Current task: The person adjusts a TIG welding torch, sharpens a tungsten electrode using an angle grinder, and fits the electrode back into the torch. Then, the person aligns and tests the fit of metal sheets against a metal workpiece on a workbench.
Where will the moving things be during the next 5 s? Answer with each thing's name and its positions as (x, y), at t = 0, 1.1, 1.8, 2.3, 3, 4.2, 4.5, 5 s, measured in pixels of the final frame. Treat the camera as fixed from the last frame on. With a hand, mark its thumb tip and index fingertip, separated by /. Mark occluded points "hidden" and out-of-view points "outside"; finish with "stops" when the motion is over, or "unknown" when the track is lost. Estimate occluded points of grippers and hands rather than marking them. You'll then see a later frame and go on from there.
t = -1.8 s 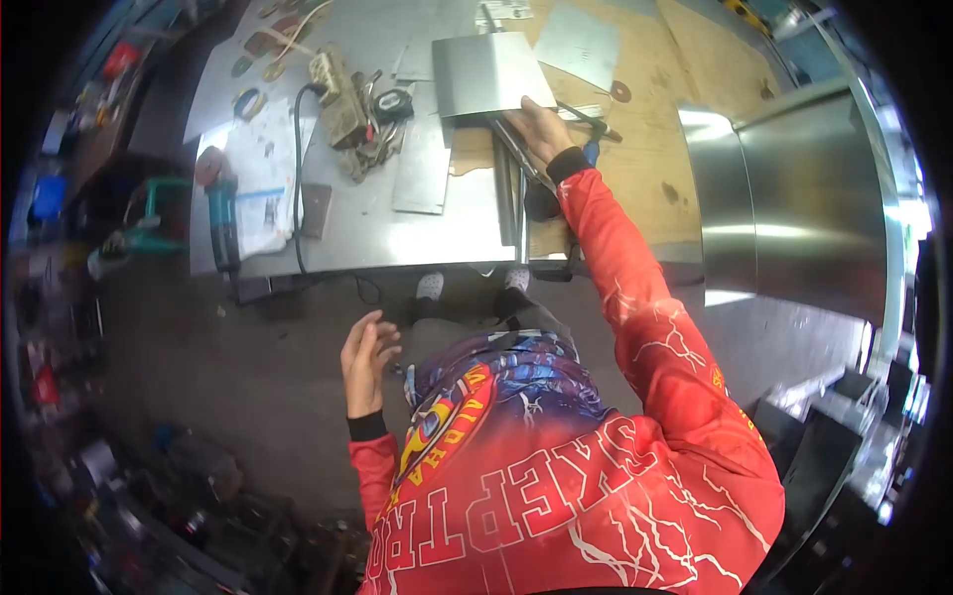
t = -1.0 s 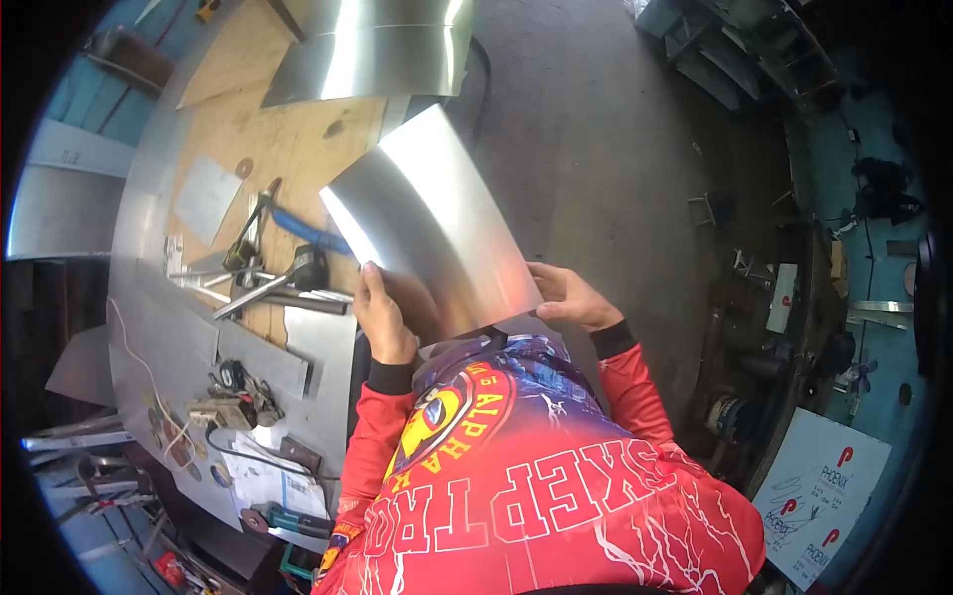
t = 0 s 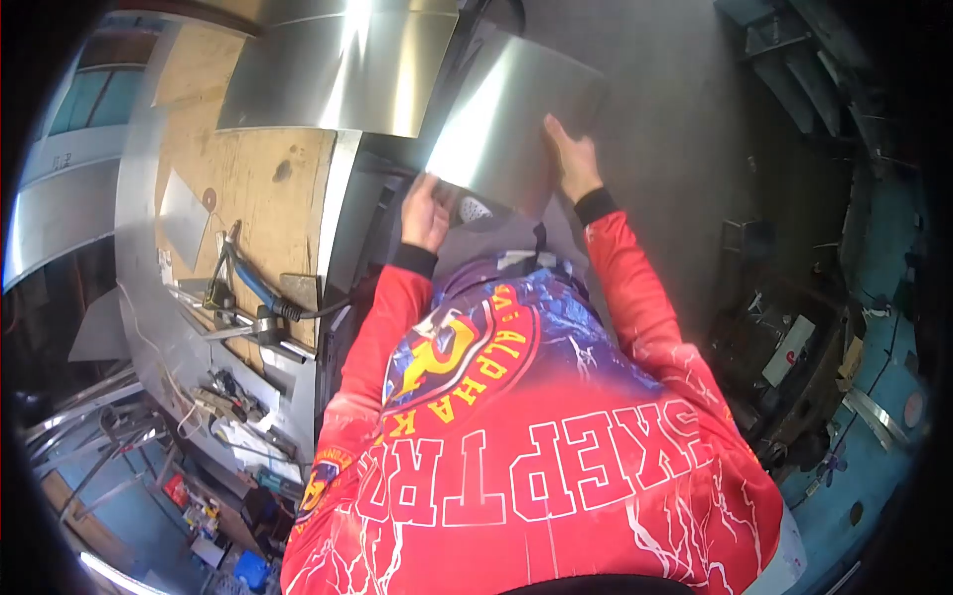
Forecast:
small rectangular steel sheet: (514, 126) (494, 93) stops
left hand: (433, 171)/(438, 165) (420, 142)/(424, 144) (418, 142)/(423, 146) (419, 143)/(423, 146) (425, 150)/(425, 149) (420, 145)/(423, 145) stops
right hand: (550, 117)/(553, 125) (532, 82)/(536, 102) (528, 81)/(525, 91) (526, 88)/(536, 105) (526, 82)/(538, 95) (519, 93)/(526, 82) (527, 81)/(527, 89) (526, 80)/(526, 89)

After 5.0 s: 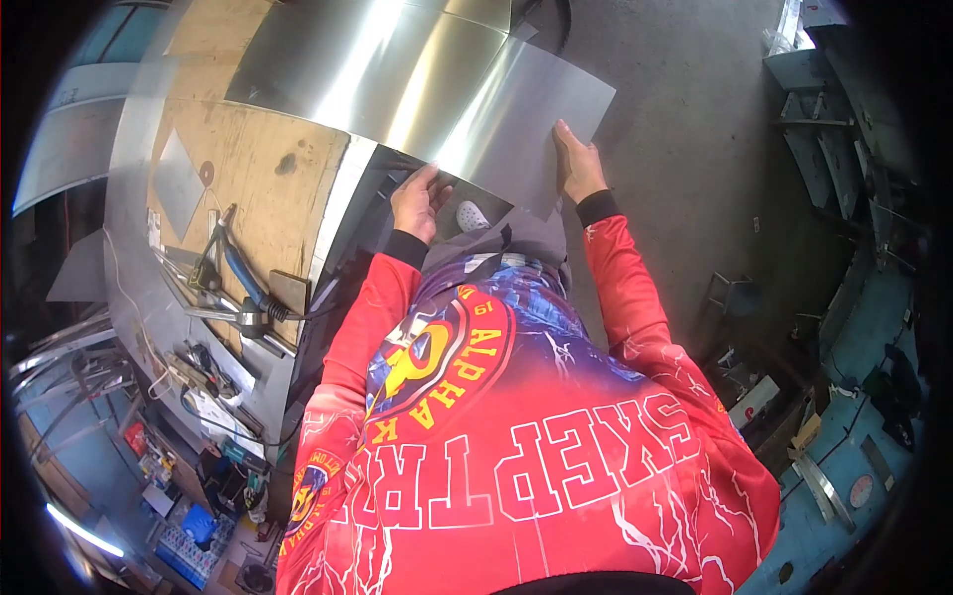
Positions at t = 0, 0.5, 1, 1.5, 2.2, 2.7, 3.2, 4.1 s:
small rectangular steel sheet: (526, 126) (524, 126) (530, 130) (536, 131) (543, 155) (370, 133) (367, 120) (367, 120)
blue-handled TIG welding torch: hidden hidden (232, 256) (259, 240) (287, 183) (256, 252) (440, 194) (383, 152)
left hand: (432, 166)/(434, 166) (402, 173)/(408, 171) (250, 259)/(232, 268) (286, 250)/(246, 232) (299, 200)/(300, 192) (269, 265)/(271, 258) (440, 229)/(413, 188) (365, 186)/(388, 168)
right hand: (560, 121)/(556, 126) (559, 125)/(552, 125) (561, 122)/(557, 120) (564, 120)/(558, 125) (584, 160)/(576, 160) (389, 123)/(388, 129) (424, 89)/(419, 92) (496, 136)/(475, 105)

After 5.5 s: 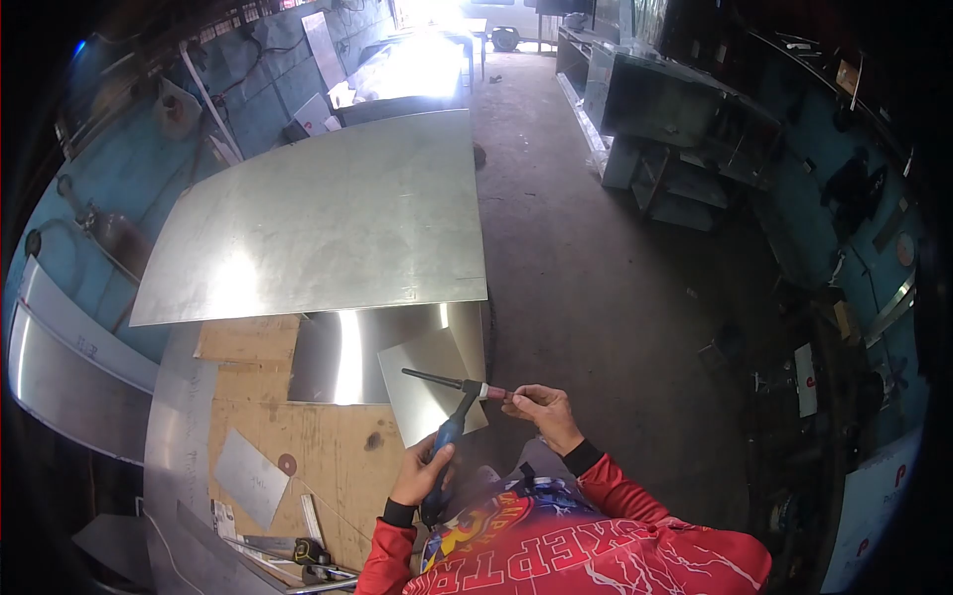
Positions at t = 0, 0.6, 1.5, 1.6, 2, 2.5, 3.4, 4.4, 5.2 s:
small rectangular steel sheet: (432, 388) (432, 388) (436, 404) (443, 417) (489, 396) (520, 371) (519, 358) stops
blue-handled TIG welding torch: (451, 428) (455, 470) (332, 472) (339, 481) stops
left hand: (452, 447)/(454, 434) (458, 487)/(458, 474) (350, 463)/(335, 463) (382, 454)/(382, 456) (448, 409)/(445, 410) (483, 398)/(480, 400) (480, 404)/(482, 405) stops
right hand: (519, 399)/(513, 395) (487, 433)/(484, 449) (469, 441)/(465, 435) (479, 457)/(471, 451) (527, 406)/(520, 407) (545, 375)/(541, 383) (537, 358)/(536, 365) stops

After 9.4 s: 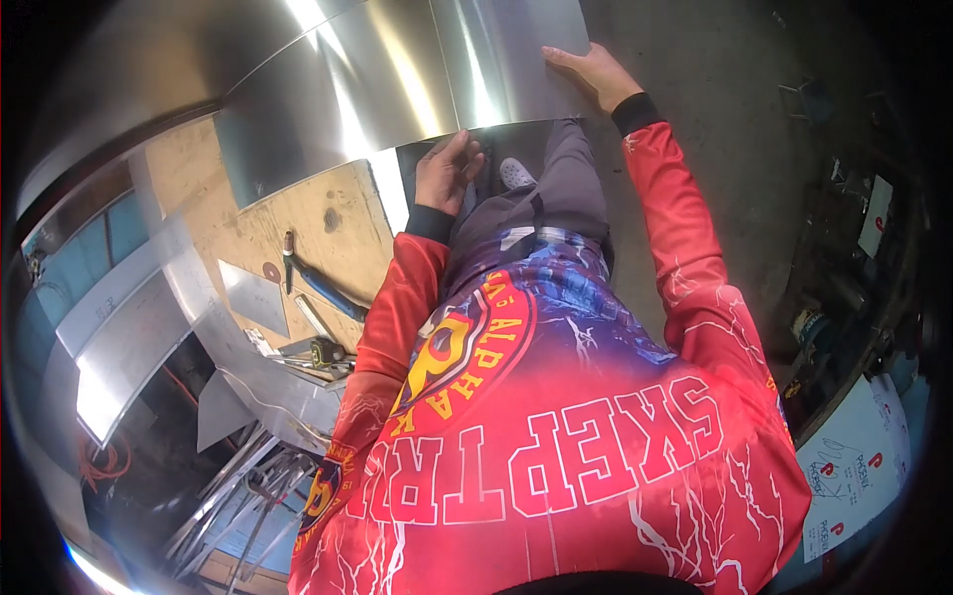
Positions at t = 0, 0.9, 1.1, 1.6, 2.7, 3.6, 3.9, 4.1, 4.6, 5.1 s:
small rectangular steel sheet: (515, 46) (517, 46) (517, 47) (517, 45) (517, 47) (519, 46) (519, 45) (519, 45) (519, 46) (494, 55)
left hand: (461, 134)/(464, 135) (451, 131)/(455, 133) (447, 128)/(452, 129) (456, 127)/(458, 130) (453, 130)/(458, 133) (461, 141)/(462, 139) (464, 137)/(464, 137) (467, 141)/(464, 141) (455, 137)/(448, 122) (445, 150)/(433, 135)
right hand: (545, 53)/(546, 54) (547, 52)/(553, 54) (546, 52)/(550, 55) (545, 53)/(548, 53) (547, 52)/(549, 54) (546, 52)/(548, 53) (547, 53)/(550, 55) (547, 53)/(548, 54) (547, 53)/(549, 54) (519, 60)/(529, 60)

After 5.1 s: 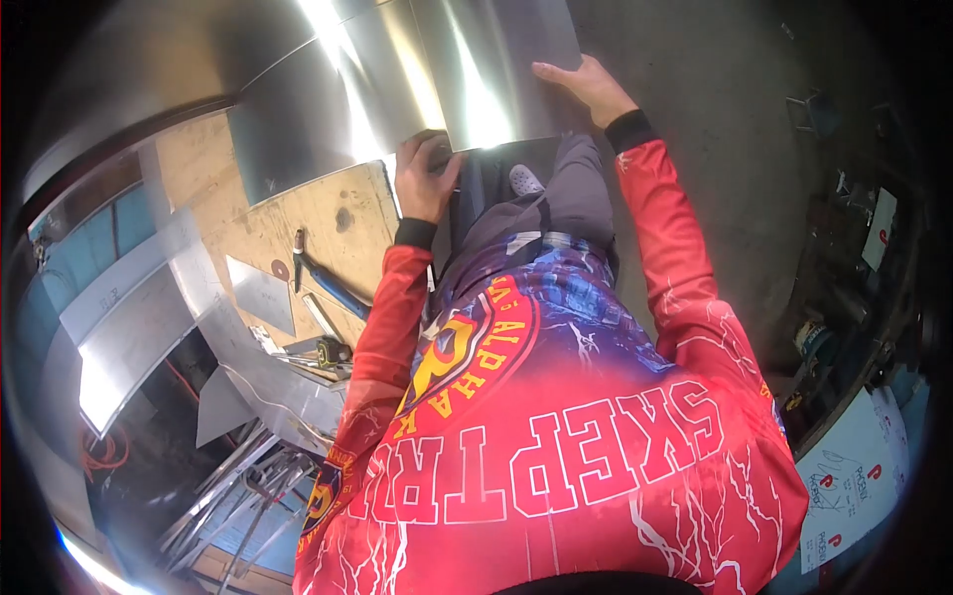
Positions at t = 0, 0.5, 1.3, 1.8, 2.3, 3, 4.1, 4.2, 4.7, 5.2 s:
small rectangular steel sheet: (509, 62) (536, 58) (533, 65) (538, 66) (533, 67) (534, 65) (533, 64) (533, 64) (530, 50) (528, 49)
left hand: (458, 153)/(447, 138) (485, 146)/(498, 145) (476, 133)/(481, 134) (479, 135)/(485, 137) (476, 138)/(481, 137) (473, 137)/(479, 137) stops
right hand: (533, 67)/(543, 68) (573, 78)/(587, 80) (562, 60)/(562, 68) (564, 60)/(568, 72) (560, 62)/(565, 70) (562, 59)/(563, 66) (562, 59)/(563, 62) (561, 59)/(565, 62) (563, 60)/(559, 60) (561, 58)/(570, 63)

